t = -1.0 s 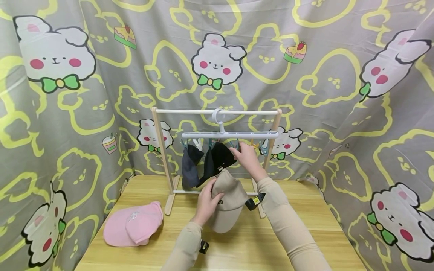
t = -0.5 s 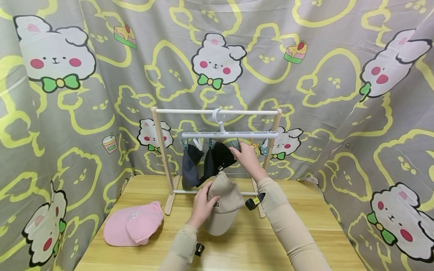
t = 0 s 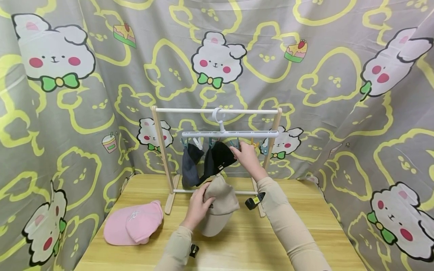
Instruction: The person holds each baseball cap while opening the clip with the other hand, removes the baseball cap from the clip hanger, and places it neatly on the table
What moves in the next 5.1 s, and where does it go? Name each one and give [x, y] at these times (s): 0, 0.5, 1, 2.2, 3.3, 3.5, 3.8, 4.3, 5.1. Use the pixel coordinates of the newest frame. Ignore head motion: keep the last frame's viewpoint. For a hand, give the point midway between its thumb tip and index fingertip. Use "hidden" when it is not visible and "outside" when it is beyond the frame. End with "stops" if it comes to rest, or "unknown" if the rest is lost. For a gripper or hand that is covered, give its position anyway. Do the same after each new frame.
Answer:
beige baseball cap: [220, 205] [214, 206] [207, 210] [192, 216] [179, 217] [177, 218] [176, 220] [174, 223] [172, 223]
left hand: [213, 192] [209, 193] [206, 195] [197, 201] [189, 204] [186, 206] [186, 208] [185, 212] [182, 215]

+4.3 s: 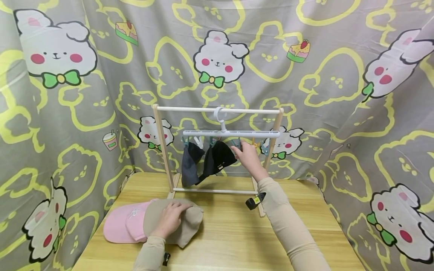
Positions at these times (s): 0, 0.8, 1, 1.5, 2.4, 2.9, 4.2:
left hand: [185, 211] [182, 214] [182, 214] [187, 212] [190, 213] [189, 207] [194, 187]

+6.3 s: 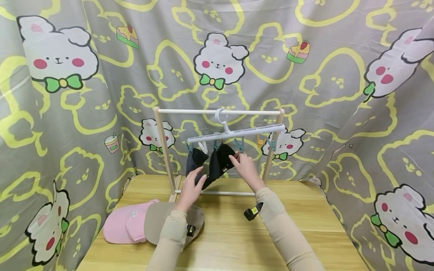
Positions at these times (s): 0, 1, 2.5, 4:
black baseball cap: [220, 162] [220, 162] [214, 166] [216, 174]
right hand: [232, 158] [225, 152] [217, 147] [219, 148]

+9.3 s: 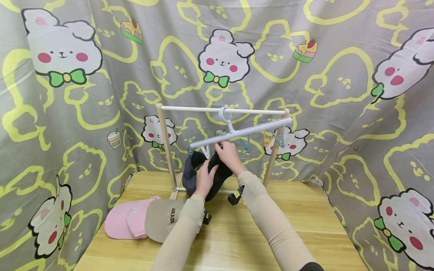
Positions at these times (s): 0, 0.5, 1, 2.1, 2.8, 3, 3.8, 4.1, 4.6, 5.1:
black baseball cap: [218, 176] [217, 177] [216, 178] [214, 184] [215, 184] [215, 185] [212, 187] [212, 188] [213, 193] [211, 199]
left hand: [216, 163] [215, 165] [214, 166] [212, 173] [213, 175] [213, 175] [211, 178] [210, 178] [214, 183] [216, 190]

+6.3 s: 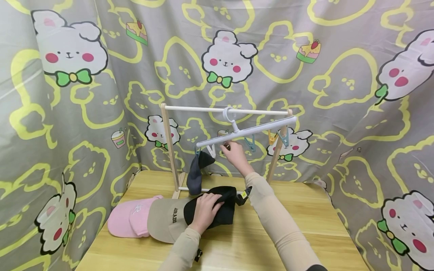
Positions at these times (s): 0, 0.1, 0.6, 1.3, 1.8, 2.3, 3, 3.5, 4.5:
black baseball cap: [212, 209] [212, 209] [213, 213] [214, 216] [215, 218] stops
left hand: [224, 202] [224, 202] [226, 207] [228, 212] [229, 216] [230, 220] [231, 222] stops
right hand: [221, 147] [221, 147] [223, 147] [225, 148] [226, 150] [229, 154] [236, 161] [242, 165] [249, 167]

